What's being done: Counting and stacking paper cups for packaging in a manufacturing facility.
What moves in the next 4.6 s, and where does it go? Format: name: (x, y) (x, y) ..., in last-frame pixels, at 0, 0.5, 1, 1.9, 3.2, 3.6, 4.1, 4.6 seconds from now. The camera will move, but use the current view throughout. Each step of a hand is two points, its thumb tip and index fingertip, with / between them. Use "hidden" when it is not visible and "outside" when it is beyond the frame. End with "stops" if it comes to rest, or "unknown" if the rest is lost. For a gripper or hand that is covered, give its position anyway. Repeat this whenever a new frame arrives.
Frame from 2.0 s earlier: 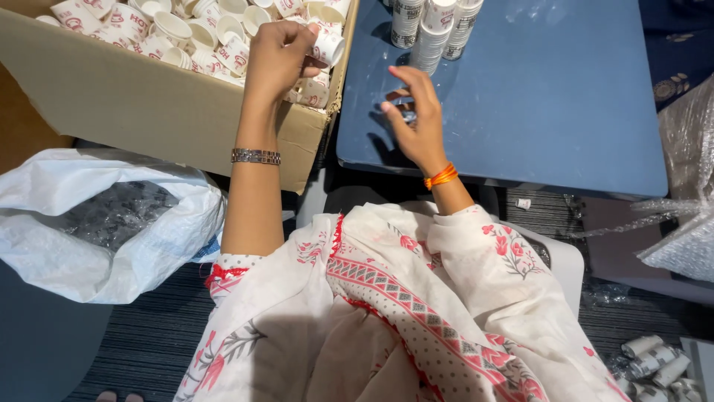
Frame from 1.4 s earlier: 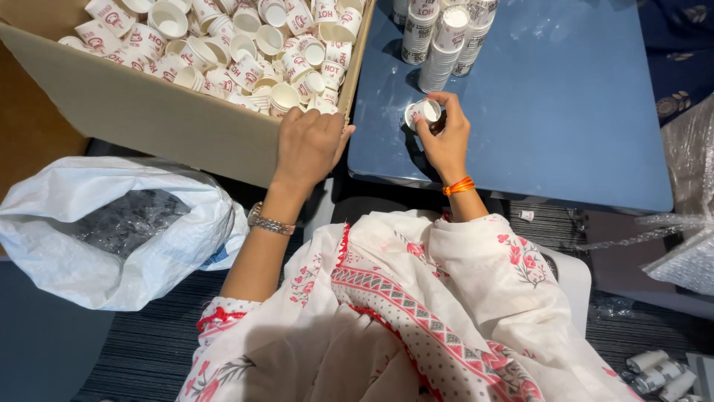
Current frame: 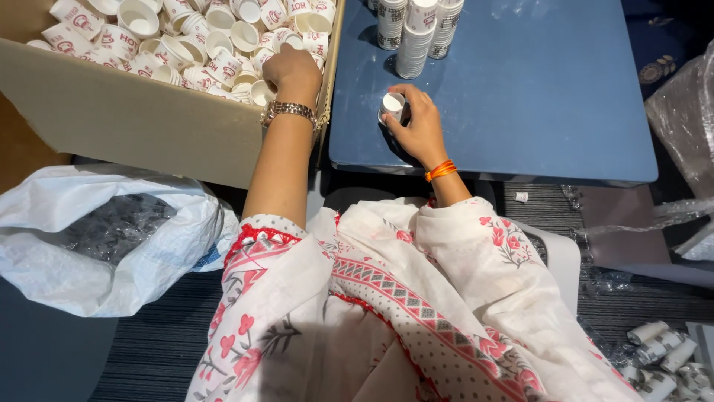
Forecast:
stack of white paper cups: (390, 108) (390, 115) (379, 117) (388, 112) (381, 109) (382, 110) (379, 121) (379, 121)
white paper cup with red print: hidden (364, 47) (373, 77) (390, 99) hidden hidden hidden hidden
white paper cup with red print: hidden (385, 48) (405, 90) hidden hidden hidden hidden hidden
white paper cup with red print: hidden hidden hidden hidden (338, 45) (347, 37) (390, 75) (380, 100)
left hand: (308, 78)/(298, 67) (363, 41)/(377, 22) (369, 68)/(378, 63) (388, 114)/(391, 82) (335, 55)/(329, 27) (341, 54)/(328, 27) (382, 90)/(378, 72) (365, 112)/(367, 94)
right hand: (385, 115)/(392, 92) (387, 113)/(398, 94) (389, 105)/(410, 66) (381, 105)/(389, 97) (374, 113)/(399, 67) (374, 112)/(398, 66) (402, 104)/(413, 77) (413, 94)/(430, 78)

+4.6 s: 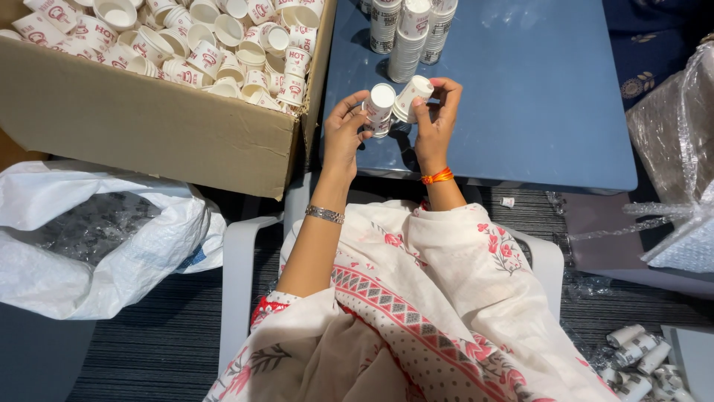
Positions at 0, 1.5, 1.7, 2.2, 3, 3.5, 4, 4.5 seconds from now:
stack of white paper cups: (378, 124) (381, 114) (380, 114) (383, 123) (389, 129) (385, 126) (386, 132) (396, 137)
nested white paper cups: (413, 98) (405, 115) (413, 105) (422, 96) (422, 96) (422, 96) (422, 96) (430, 88)
white paper cup with red print: hidden (401, 125) (402, 122) (413, 121) (409, 116) (407, 108) (402, 116) hidden
left hand: (366, 113)/(368, 95) (384, 127)/(379, 98) (389, 129)/(374, 102) (398, 133)/(383, 107) (402, 140)/(397, 104) (401, 142)/(389, 103) (402, 139)/(390, 105) (406, 153)/(411, 116)
right hand: (416, 97)/(432, 81) (378, 123)/(396, 92) (379, 122)/(408, 89) (401, 129)/(427, 101) (406, 133)/(404, 111) (415, 120)/(428, 104) (403, 124)/(423, 99) (432, 93)/(449, 67)

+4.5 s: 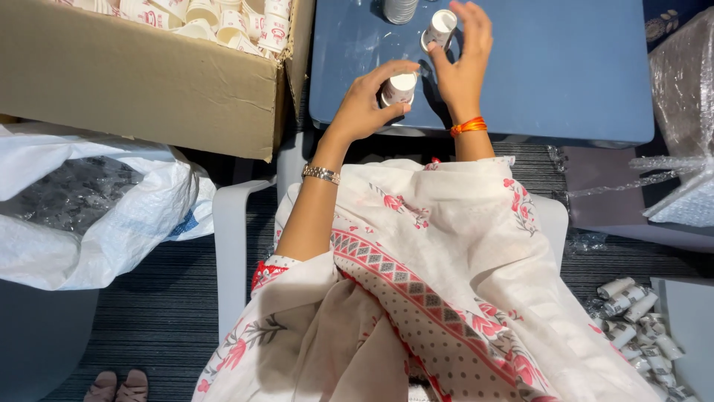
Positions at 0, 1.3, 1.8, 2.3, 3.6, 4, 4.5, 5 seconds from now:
stack of white paper cups: (398, 92) (411, 69) (412, 75) (414, 84) (415, 86) (412, 80) (409, 70) (405, 73)
left hand: (408, 110)/(415, 66) (360, 31)/outside outside (293, 12)/outside (436, 53)/(415, 49) (410, 51)/(398, 54) outside outside
right hand: (440, 37)/(461, 5) (394, 92)/(403, 51) (396, 94)/(405, 57) (396, 102)/(406, 64) (395, 101)/(398, 89) (394, 98)/(411, 49) (387, 87)/(403, 61) (384, 86)/(401, 59)

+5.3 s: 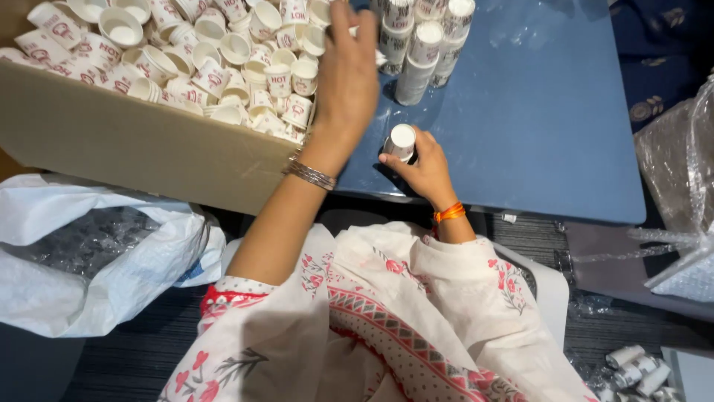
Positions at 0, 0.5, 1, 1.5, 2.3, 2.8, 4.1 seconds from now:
white paper cup with red print: (368, 47) (401, 131) hidden hidden hidden hidden hidden
white paper cup with red print: hidden hidden hidden hidden (406, 107) (399, 121) (401, 129)
left hand: (364, 55)/(366, 24) (407, 155)/(415, 104) (418, 159)/(421, 115) (282, 61)/(280, 53) (423, 126)/(401, 97) (413, 135)/(393, 111) (400, 149)/(391, 121)
right hand: (381, 158)/(398, 136) (390, 157)/(395, 133) (398, 149)/(407, 116) (387, 156)/(398, 133) (386, 155)/(395, 133) (388, 154)/(397, 137) (384, 150)/(399, 120)

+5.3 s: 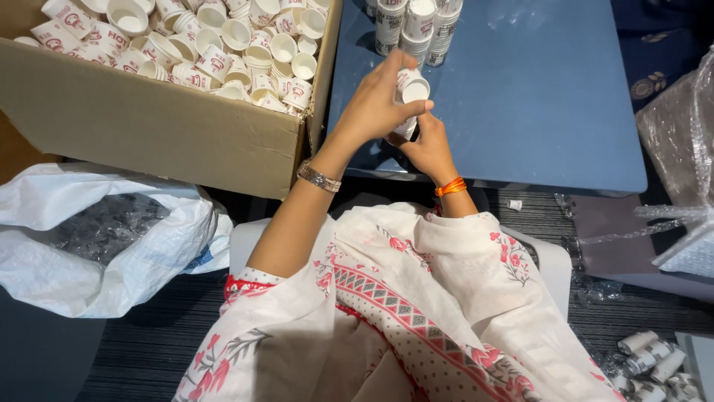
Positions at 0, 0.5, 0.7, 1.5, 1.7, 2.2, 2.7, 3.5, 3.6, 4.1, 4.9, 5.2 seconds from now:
white paper cup with red print: (412, 87) (405, 108) hidden hidden hidden hidden hidden hidden hidden hidden hidden hidden
white paper cup with red print: hidden hidden hidden hidden hidden (408, 94) (397, 80) hidden hidden hidden hidden hidden
white paper cup with red print: hidden hidden hidden hidden hidden hidden hidden hidden hidden hidden (370, 84) (398, 99)
left hand: (430, 105)/(411, 62) (415, 77)/(403, 101) (395, 56)/(370, 67) (274, 71)/(274, 65) (271, 46)/(271, 35) (408, 105)/(416, 61) (412, 96)/(395, 74) (354, 32)/(346, 8) (301, 12)/(298, 4) (294, 35)/(287, 27) (399, 84)/(379, 75) (421, 108)/(396, 95)

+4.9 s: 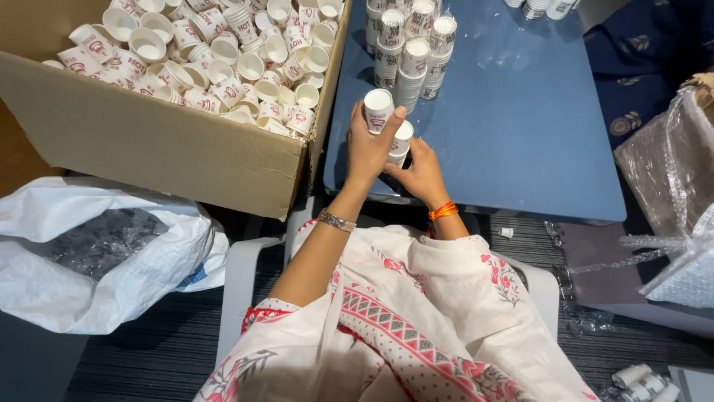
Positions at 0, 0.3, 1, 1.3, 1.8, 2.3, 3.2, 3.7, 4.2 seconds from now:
stack of white paper cups: (397, 145) (399, 150) (412, 155) (407, 150) (402, 145) (408, 135) (402, 146) stops
white paper cup with red print: (378, 111) (402, 125) hidden hidden hidden hidden hidden hidden hidden
white paper cup with red print: hidden hidden hidden hidden (404, 102) (409, 122) hidden hidden hidden
white paper cup with red print: hidden hidden hidden hidden hidden hidden hidden (292, 34) (406, 127)
left hand: (405, 111)/(386, 103) (424, 134)/(400, 122) (289, 89)/(268, 59) (271, 92)/(268, 92) (416, 124)/(419, 94) (426, 147)/(438, 107) (213, 95)/(193, 76) (301, 39)/(269, 27) (421, 138)/(404, 116)
right hand: (383, 166)/(395, 144) (391, 160)/(395, 147) (396, 176)/(411, 159) (391, 172)/(405, 155) (388, 167)/(401, 144) (395, 157)/(398, 136) (386, 171)/(400, 152) (386, 169)/(398, 151) (392, 162)/(397, 145)

